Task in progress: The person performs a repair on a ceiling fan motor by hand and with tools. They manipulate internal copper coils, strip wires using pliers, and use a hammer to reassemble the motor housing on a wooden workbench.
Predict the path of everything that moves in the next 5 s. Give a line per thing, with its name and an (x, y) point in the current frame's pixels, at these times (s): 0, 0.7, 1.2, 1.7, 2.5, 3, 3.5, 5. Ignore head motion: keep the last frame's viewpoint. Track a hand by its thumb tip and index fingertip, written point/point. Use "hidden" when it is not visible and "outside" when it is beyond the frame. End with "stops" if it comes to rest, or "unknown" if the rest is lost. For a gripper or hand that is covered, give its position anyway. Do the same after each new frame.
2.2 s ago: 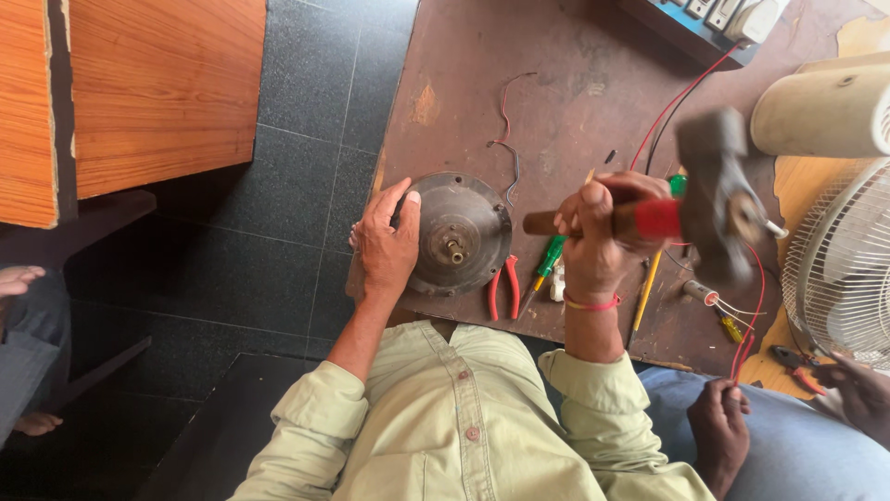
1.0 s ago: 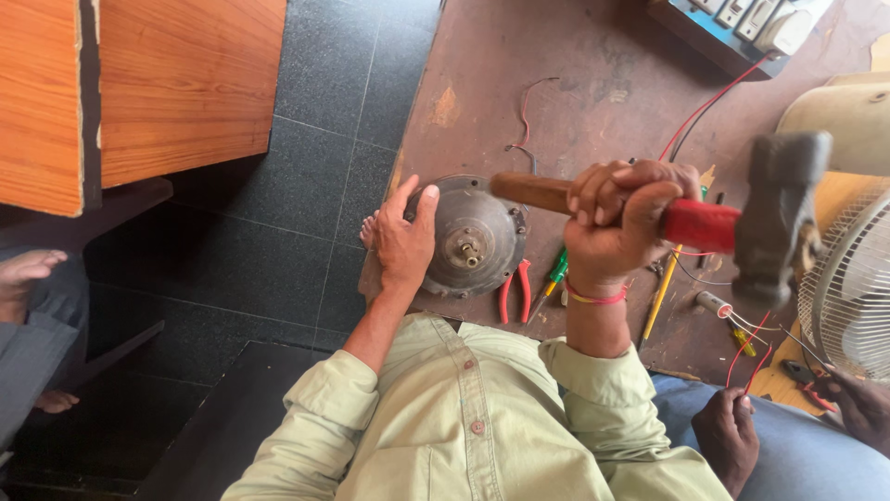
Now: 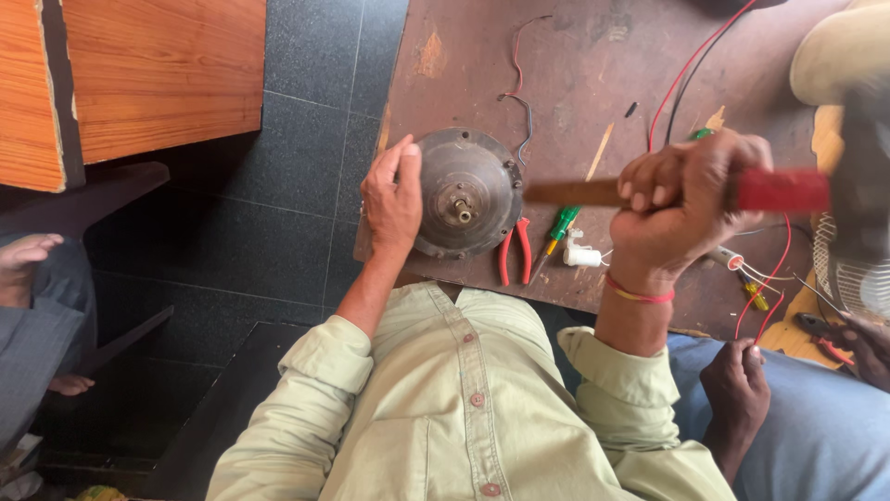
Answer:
ball-peen hammer with red-banded wooden handle: (723, 191) (513, 222) (483, 216) (491, 216) (586, 210) (584, 197) (510, 192) (564, 129)
left hand: (412, 148)/(410, 138) (399, 155)/(413, 134) (372, 157)/(405, 138) (377, 158)/(405, 137) (421, 166)/(415, 145) (418, 170)/(416, 147) (360, 152)/(402, 139) (407, 157)/(413, 141)
right hand: (719, 139)/(699, 162) (503, 177)/(503, 163) (462, 159)/(458, 153) (465, 160)/(459, 150) (594, 172)/(590, 151) (589, 171)/(581, 151) (486, 160)/(479, 126) (548, 112)/(579, 81)

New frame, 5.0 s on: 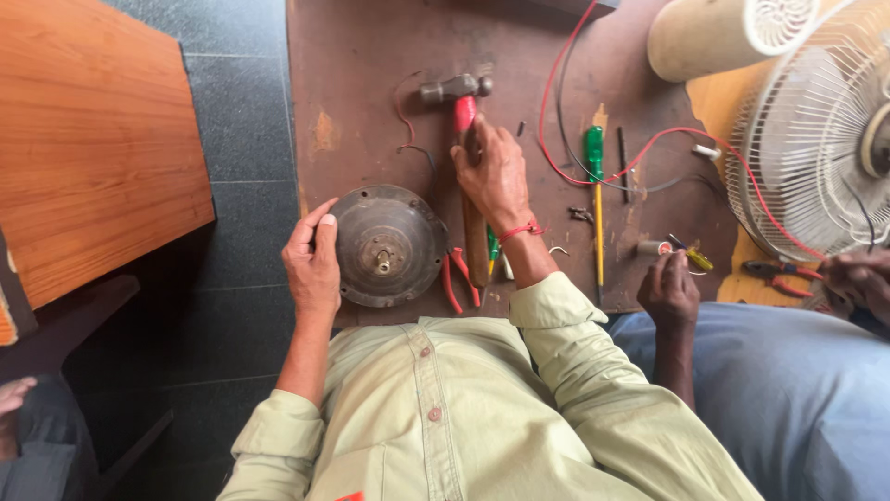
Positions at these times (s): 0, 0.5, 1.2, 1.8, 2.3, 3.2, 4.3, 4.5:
left hand: (329, 216)/(334, 200) (345, 200)/(339, 185) (344, 218)/(339, 199) (351, 235)/(335, 209) (354, 235)/(336, 206) (348, 232)/(335, 204) (341, 224)/(331, 199) (342, 227)/(332, 201)
right hand: (455, 146)/(475, 114) (604, 179)/(603, 176) (561, 212)/(556, 200) (370, 185)/(362, 178) (395, 191)/(359, 185) (391, 196)/(364, 189) (373, 182)/(375, 182) (399, 180)/(372, 176)

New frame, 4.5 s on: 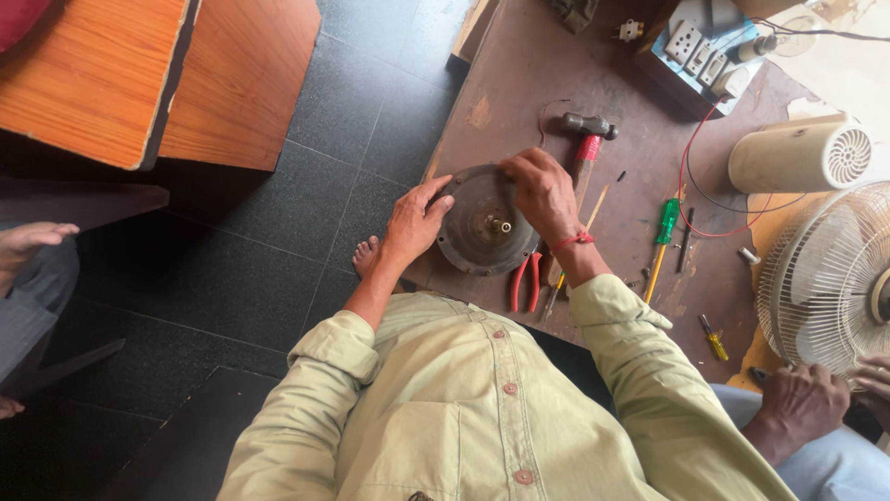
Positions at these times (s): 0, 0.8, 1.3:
round grey ceiling fan motor housing: (487, 220) (485, 225) (474, 237)
left hand: (449, 199)/(446, 175) (442, 198)/(435, 187) (463, 180)/(459, 171)
right hand: (524, 174)/(506, 162) (515, 185)/(503, 174) (522, 214)/(527, 215)

